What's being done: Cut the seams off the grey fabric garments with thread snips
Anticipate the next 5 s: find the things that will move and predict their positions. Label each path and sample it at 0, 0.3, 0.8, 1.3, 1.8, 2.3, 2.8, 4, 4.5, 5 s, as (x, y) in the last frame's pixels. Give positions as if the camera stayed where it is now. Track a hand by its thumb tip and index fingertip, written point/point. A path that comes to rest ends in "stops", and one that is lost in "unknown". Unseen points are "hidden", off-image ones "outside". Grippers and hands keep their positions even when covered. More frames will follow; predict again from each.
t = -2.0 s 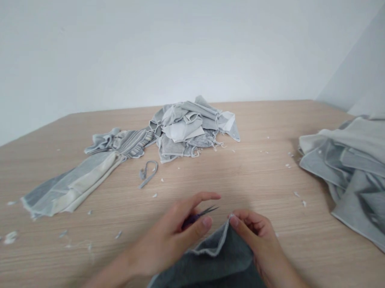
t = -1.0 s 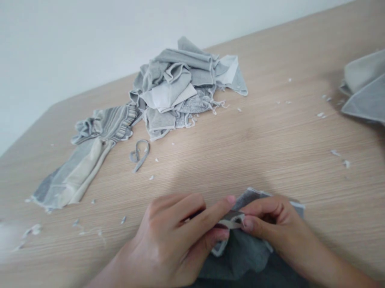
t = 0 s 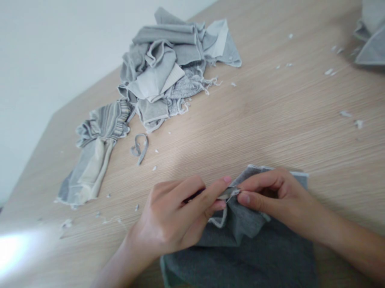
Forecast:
grey fabric piece with white stitched edges: (247, 240) (246, 241) (246, 246) (242, 250) (244, 261) (247, 274) (250, 263) (263, 274) (263, 277) (262, 274)
purple thread snips: (214, 198) (213, 196) (194, 183) (142, 158) (181, 223) (199, 215) (207, 220) (214, 217) (211, 216) (190, 210)
left hand: (218, 202)/(226, 182) (219, 201)/(229, 182) (207, 180)/(219, 174) (153, 155)/(156, 143) (195, 229)/(210, 201) (210, 222)/(220, 195) (215, 228)/(225, 197) (229, 229)/(216, 224) (228, 225)/(221, 224) (207, 213)/(215, 206)
right hand: (235, 197)/(228, 197) (234, 197)/(227, 199) (232, 198)/(231, 201) (231, 207)/(229, 207) (234, 213)/(232, 202) (232, 224)/(234, 213) (233, 231)/(234, 217) (231, 238)/(238, 218) (234, 247)/(238, 220) (232, 248)/(237, 221)

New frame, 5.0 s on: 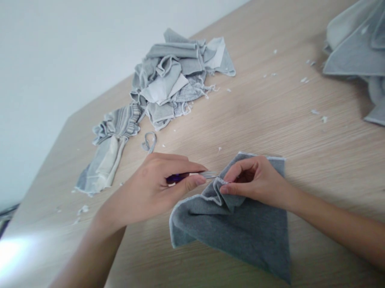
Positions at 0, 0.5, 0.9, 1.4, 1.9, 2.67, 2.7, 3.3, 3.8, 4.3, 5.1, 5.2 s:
grey fabric piece with white stitched edges: (241, 218) (238, 220) (231, 222) (232, 227) (219, 235) (223, 227) (224, 227) (223, 215) (226, 204) (228, 200) (237, 196) (237, 195)
purple thread snips: (191, 177) (193, 180) (196, 185) (193, 203) (187, 202) (192, 201) (191, 200) (185, 178) (187, 161) (187, 160) (157, 164) (153, 179)
left hand: (203, 179)/(210, 176) (214, 192)/(214, 179) (216, 191)/(203, 203) (205, 206)/(209, 209) (191, 205)/(199, 211) (197, 204)/(201, 212) (197, 202)/(201, 209) (193, 176)/(200, 183) (193, 160)/(200, 165) (192, 158)/(198, 161) (165, 170)/(177, 162) (164, 195)/(176, 181)
right hand: (220, 201)/(226, 188) (219, 200)/(224, 188) (221, 188)/(223, 188) (182, 151)/(174, 160) (177, 153)/(169, 148) (224, 197)/(218, 184) (225, 198)/(221, 187) (232, 167)/(235, 169) (237, 162)/(233, 153) (241, 154)/(238, 149) (244, 156)/(238, 150) (244, 154)/(240, 147)

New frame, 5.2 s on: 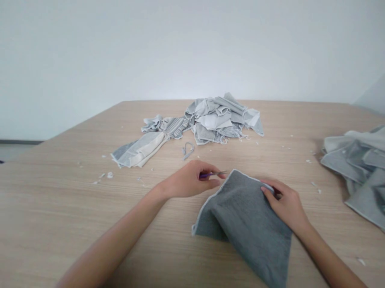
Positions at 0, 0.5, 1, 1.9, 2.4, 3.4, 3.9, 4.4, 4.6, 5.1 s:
grey fabric piece with white stitched edges: (248, 220) (246, 224) (232, 233) (241, 226) (237, 219) (233, 214) (235, 211) (236, 212) stops
purple thread snips: (212, 174) (192, 228) (211, 200) (203, 207) (190, 208) (208, 226) (211, 229) (212, 230) (212, 230) (205, 219)
left hand: (220, 185)/(222, 182) (196, 251)/(198, 241) (231, 215)/(209, 220) (220, 213)/(204, 229) (206, 213)/(195, 230) (210, 234)/(218, 210) (215, 235)/(222, 215) (216, 237)/(221, 217) (215, 236)/(222, 218) (210, 224)/(217, 216)
right hand: (264, 188)/(259, 183) (269, 187)/(264, 182) (219, 278)/(236, 240) (227, 247)/(223, 247) (224, 238)/(223, 234) (223, 237)/(222, 235) (224, 238)/(224, 236) (224, 238)/(223, 236) stops

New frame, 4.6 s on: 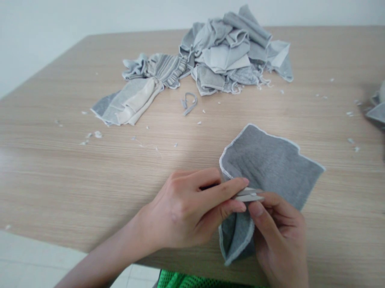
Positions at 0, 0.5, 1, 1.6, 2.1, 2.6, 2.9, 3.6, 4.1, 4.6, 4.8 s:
grey fabric piece with white stitched edges: (268, 176) (265, 178) (264, 179) (260, 179) (258, 181) (256, 178) (255, 178) (261, 179) (260, 176) (266, 179) (266, 178)
purple thread snips: (235, 196) (222, 183) (204, 179) (196, 176) (210, 188) (220, 195) (221, 196) (217, 197) (206, 202) (211, 205) (211, 205)
left hand: (240, 204)/(247, 182) (231, 189)/(239, 179) (217, 188)/(226, 173) (208, 192)/(217, 174) (216, 198)/(234, 189) (232, 206)/(228, 204) (231, 207)/(230, 206) (224, 216)/(234, 185) (217, 213)/(220, 196) (217, 219)/(214, 199) (216, 226)/(216, 197)
right hand: (250, 204)/(247, 202) (245, 201)/(243, 200) (243, 199)/(237, 202) (247, 192)/(245, 192) (246, 190)/(247, 189) (245, 202)/(238, 192) (228, 208)/(227, 197) (234, 207)/(233, 201) (231, 214)/(232, 212) (232, 214)/(236, 211) (230, 213)/(233, 207)

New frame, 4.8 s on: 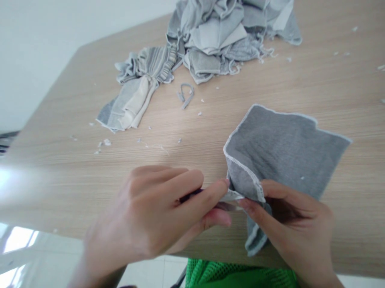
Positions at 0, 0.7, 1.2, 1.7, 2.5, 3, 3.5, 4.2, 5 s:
grey fabric piece with white stitched edges: (279, 160) (279, 160) (279, 161) (278, 160) (278, 158) (276, 159) (276, 160) (277, 165) (254, 182)
purple thread snips: (220, 196) (222, 192) (220, 193) (220, 192) (207, 181) (226, 180) (182, 151) (174, 155) (171, 150)
left hand: (227, 217)/(224, 188) (230, 208)/(225, 183) (229, 208)/(222, 187) (229, 208)/(223, 184) (218, 193)/(219, 176) (242, 196)/(240, 191) (220, 169)/(212, 176) (198, 153)/(204, 145) (195, 146)/(197, 140)
right hand: (243, 201)/(245, 196) (243, 200)/(244, 194) (243, 200)/(246, 194) (241, 201)/(246, 197) (241, 200)/(246, 194) (237, 201)/(239, 193) (237, 199)/(239, 191) (230, 204)/(223, 204) (306, 181)/(304, 176)

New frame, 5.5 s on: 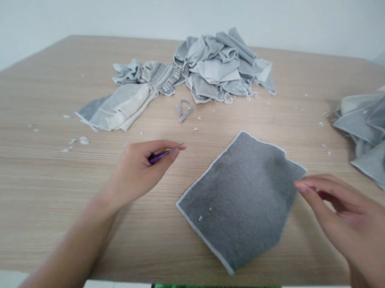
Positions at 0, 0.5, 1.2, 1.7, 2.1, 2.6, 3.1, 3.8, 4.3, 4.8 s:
purple thread snips: (162, 155) (157, 144) (163, 144) (162, 143) (162, 143) (157, 141) (158, 142) (154, 138) (157, 141) (162, 144)
left hand: (181, 153)/(183, 149) (163, 143)/(171, 140) (161, 147)/(171, 142) (159, 147)/(169, 143) (159, 148)/(168, 144) (155, 144)/(165, 140) (156, 147)/(166, 141) (153, 143)/(162, 137) (156, 145)/(166, 139) (162, 148)/(170, 142)
right hand: (294, 187)/(292, 188) (194, 144)/(180, 150) (210, 213)/(206, 211) (202, 222)/(199, 227) (204, 196)/(199, 202) (187, 142)/(174, 146) (205, 200)/(200, 197) (184, 151)/(172, 156) (186, 149)/(170, 151) (243, 217)/(227, 216)

